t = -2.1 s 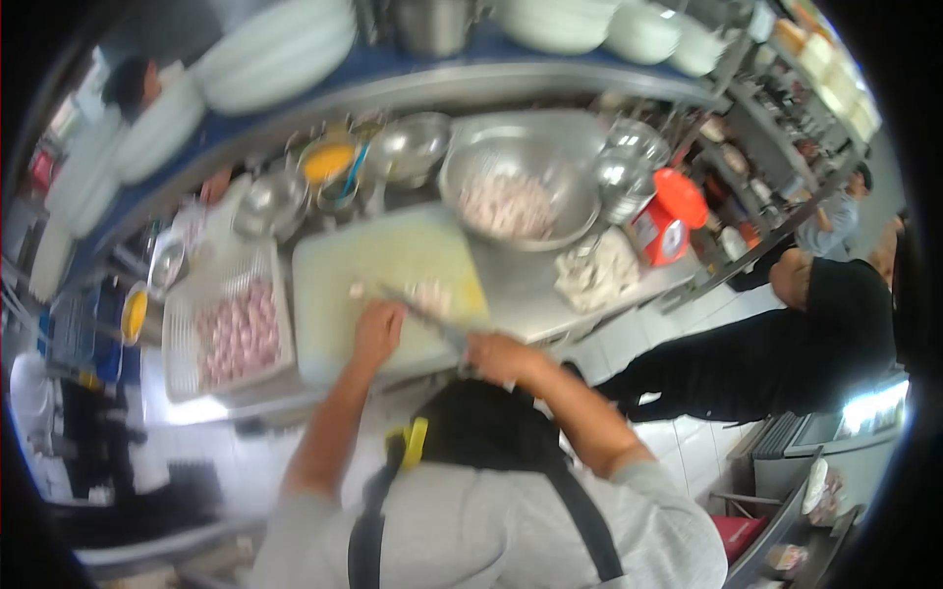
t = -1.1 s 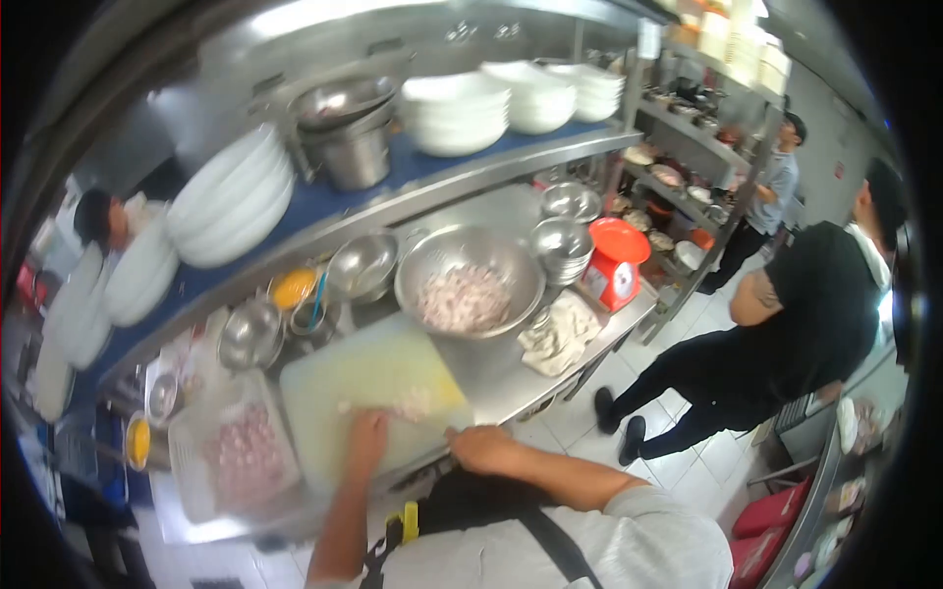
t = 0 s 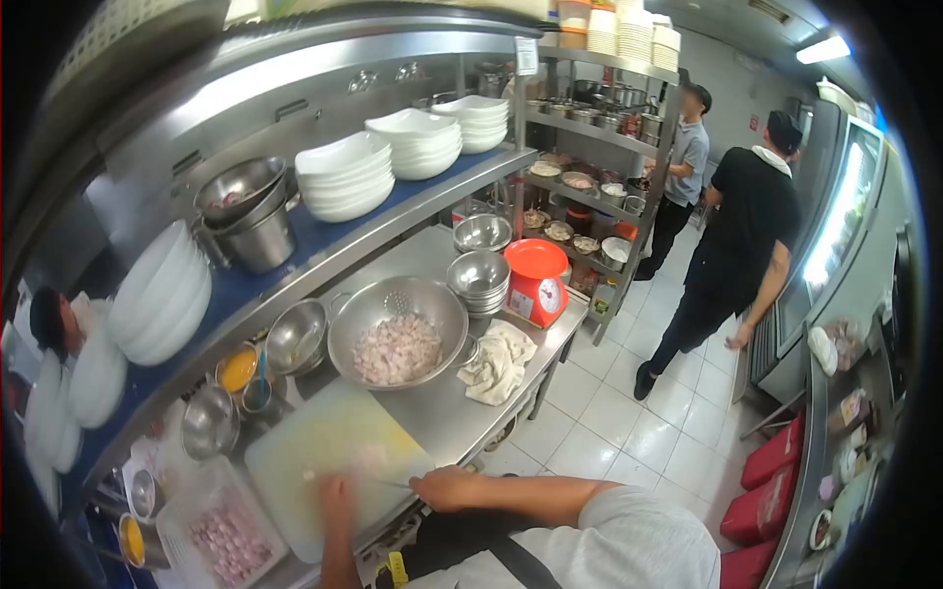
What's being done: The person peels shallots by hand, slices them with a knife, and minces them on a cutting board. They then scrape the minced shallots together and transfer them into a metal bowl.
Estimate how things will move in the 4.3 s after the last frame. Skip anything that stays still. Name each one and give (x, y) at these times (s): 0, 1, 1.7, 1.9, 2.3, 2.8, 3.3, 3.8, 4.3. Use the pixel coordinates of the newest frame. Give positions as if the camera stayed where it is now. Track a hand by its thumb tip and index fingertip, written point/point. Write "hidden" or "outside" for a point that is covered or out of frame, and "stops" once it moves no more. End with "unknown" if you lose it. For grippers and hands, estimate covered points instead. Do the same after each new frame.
kitchen knife: (392, 483) (386, 484) (378, 476) (374, 479) stops

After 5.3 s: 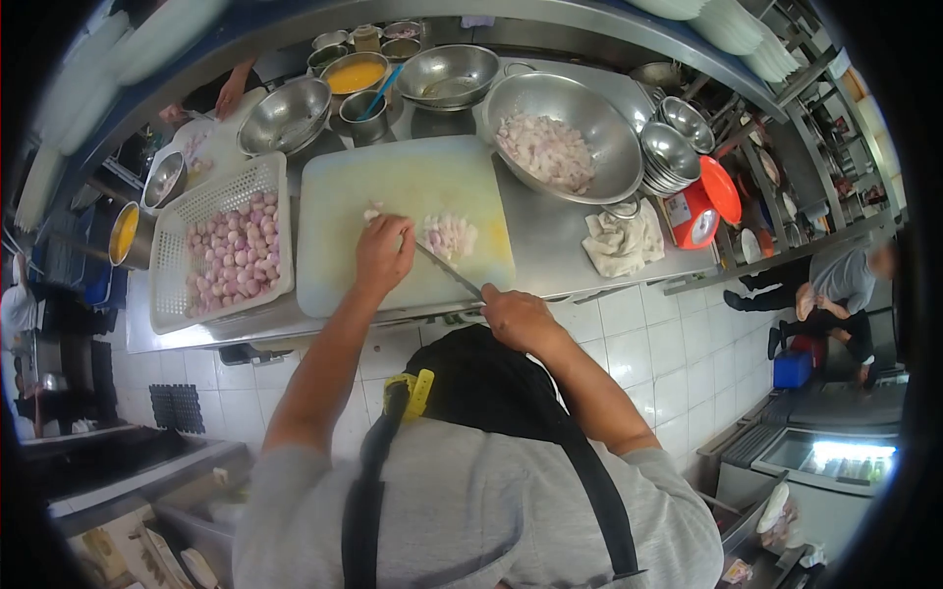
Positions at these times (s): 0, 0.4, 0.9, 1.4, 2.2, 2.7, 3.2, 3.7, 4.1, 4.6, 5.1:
kitchen knife: (449, 269) (456, 276) (450, 270) (465, 254) (462, 258) (459, 258) (454, 254) (457, 260) stops
peeled shallot: (408, 227) (415, 221) (423, 215) (416, 237) (419, 249) (427, 237) stops
left hand: (412, 235)/(411, 229) (437, 237)/(435, 229) (422, 215)/(424, 210) (419, 236)/(415, 229) (416, 255)/(417, 250) (425, 247)/(425, 245) stops

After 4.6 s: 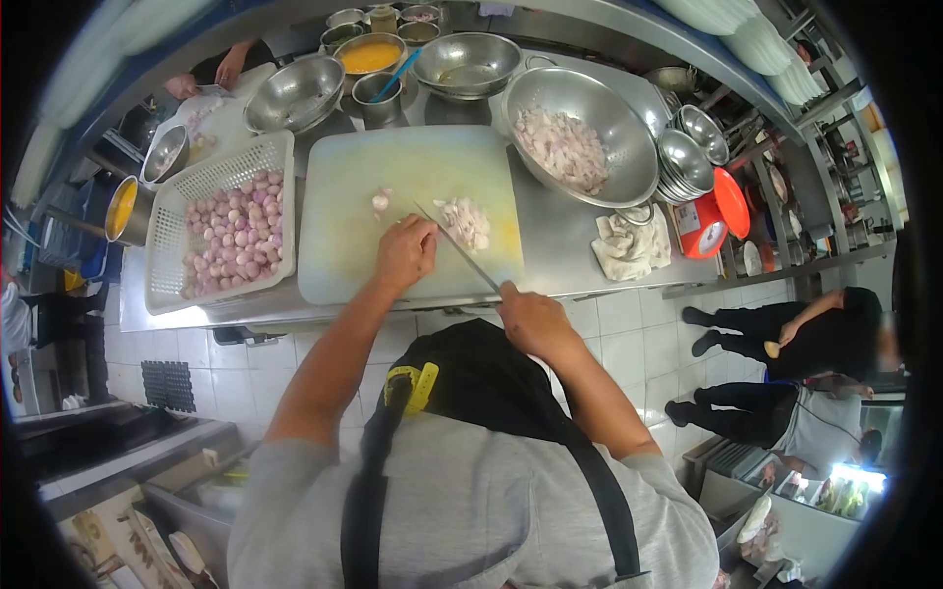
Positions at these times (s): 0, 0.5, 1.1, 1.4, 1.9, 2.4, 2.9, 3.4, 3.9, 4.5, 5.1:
kitchen knife: (466, 255) (466, 257) (463, 255) (462, 256) (467, 264) (469, 253) (473, 253) (467, 256) (449, 261) (450, 269) (431, 263)
peeled shallot: (380, 202) (380, 202) (380, 202) (380, 202) (380, 202) (391, 206) (377, 201) (394, 229) stops
left hand: (430, 236)/(433, 235) (429, 236)/(432, 234) (430, 238)/(432, 237) (429, 237)/(432, 237) (428, 238)/(432, 236) (411, 226)/(412, 217) (384, 209)/(380, 195) (396, 225)/(396, 219) (396, 240)/(395, 230) stops
right hand: (500, 307)/(512, 300) (505, 312)/(516, 305) (500, 308)/(510, 300) (497, 308)/(506, 299) (503, 318)/(512, 308) (495, 307)/(502, 296) (496, 306)/(502, 296) (496, 305)/(509, 298) (491, 312)/(504, 307) (494, 320)/(507, 311) (466, 304)/(477, 301)

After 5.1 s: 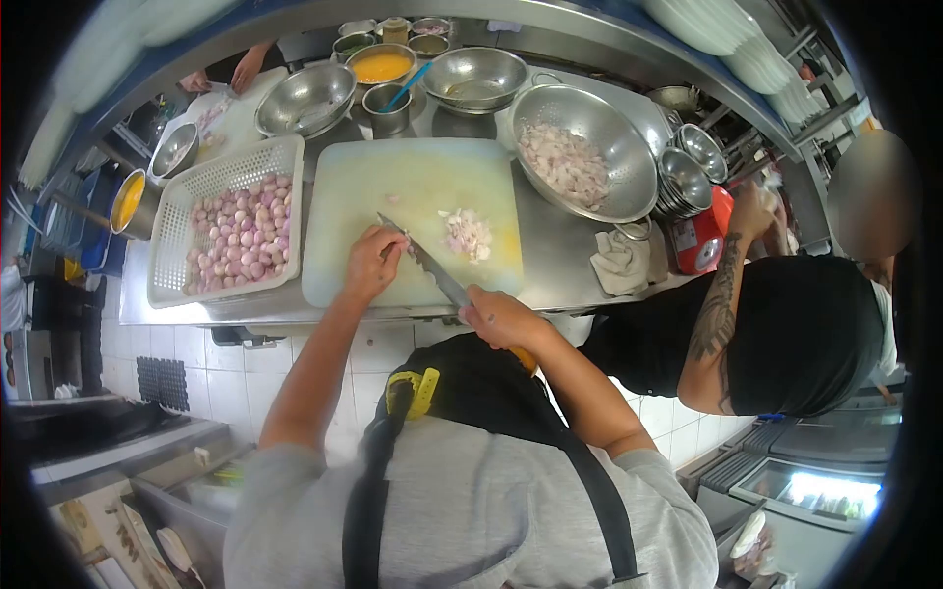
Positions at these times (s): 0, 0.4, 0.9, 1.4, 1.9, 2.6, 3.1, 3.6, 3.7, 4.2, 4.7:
left hand: (398, 246)/(403, 240) (409, 242)/(412, 240) (406, 243)/(410, 240) (406, 244)/(409, 241) (403, 246)/(407, 242) (402, 246)/(404, 243) (401, 247)/(404, 243) (401, 246)/(402, 244) (401, 247)/(402, 244) (399, 248)/(402, 245) (387, 198)/(394, 190)
right hand: (467, 312)/(478, 310) (490, 312)/(495, 304) (485, 320)/(493, 313) (484, 317)/(492, 312) (481, 317)/(489, 311) (476, 320)/(487, 312) (479, 321)/(489, 313) (478, 322)/(488, 314) stops

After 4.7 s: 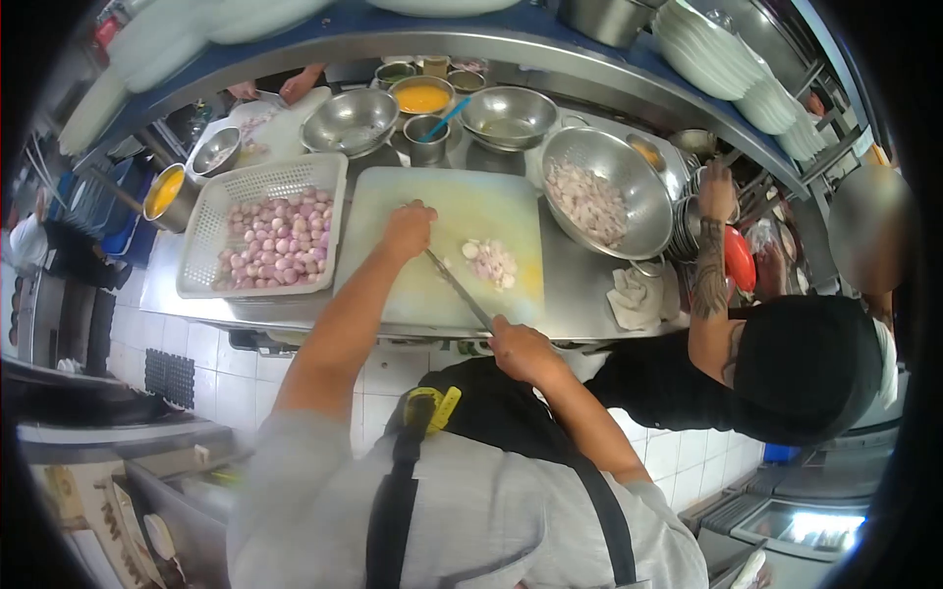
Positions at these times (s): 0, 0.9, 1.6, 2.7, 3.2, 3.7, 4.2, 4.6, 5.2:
kitchen knife: (460, 290) (471, 301) (481, 280) (472, 286) stops
peeled shallot half: (470, 250) (476, 242) (428, 269) (442, 264) stops
left hand: (422, 223)/(429, 216) (471, 247)/(472, 237) (422, 278)/(426, 265) (437, 265)/(441, 262) stops
right hand: (493, 344)/(502, 335) (493, 342)/(504, 336) (509, 328)/(518, 323) (507, 334)/(513, 330) (505, 338)/(515, 333) (500, 334)/(509, 328) stops

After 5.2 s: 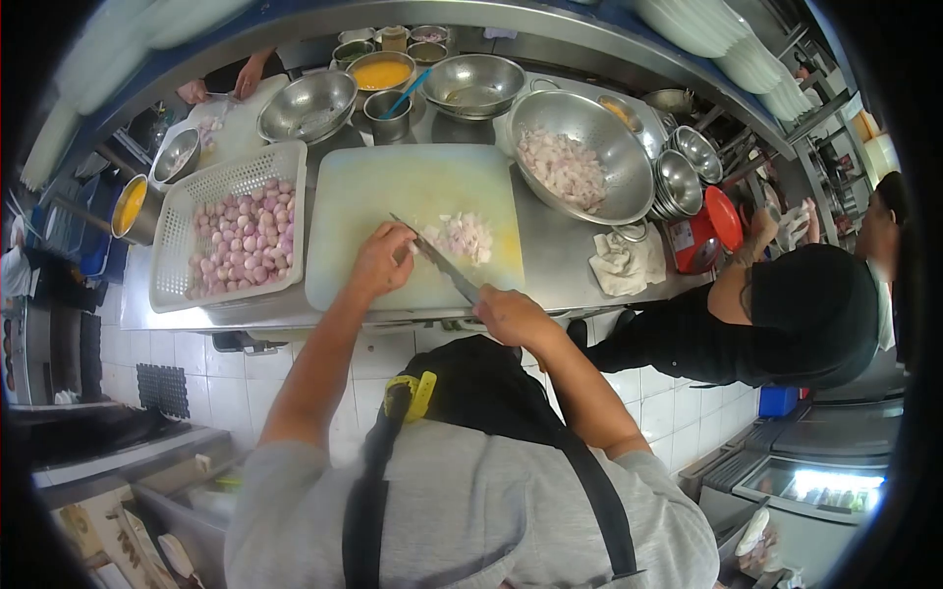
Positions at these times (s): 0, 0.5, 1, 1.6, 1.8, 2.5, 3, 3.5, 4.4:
right hand: (481, 309)/(489, 301) (487, 308)/(496, 301) (486, 308)/(493, 301) (494, 313)/(495, 306) (483, 308)/(490, 300) (479, 308)/(486, 300) (490, 318)/(498, 309) stops

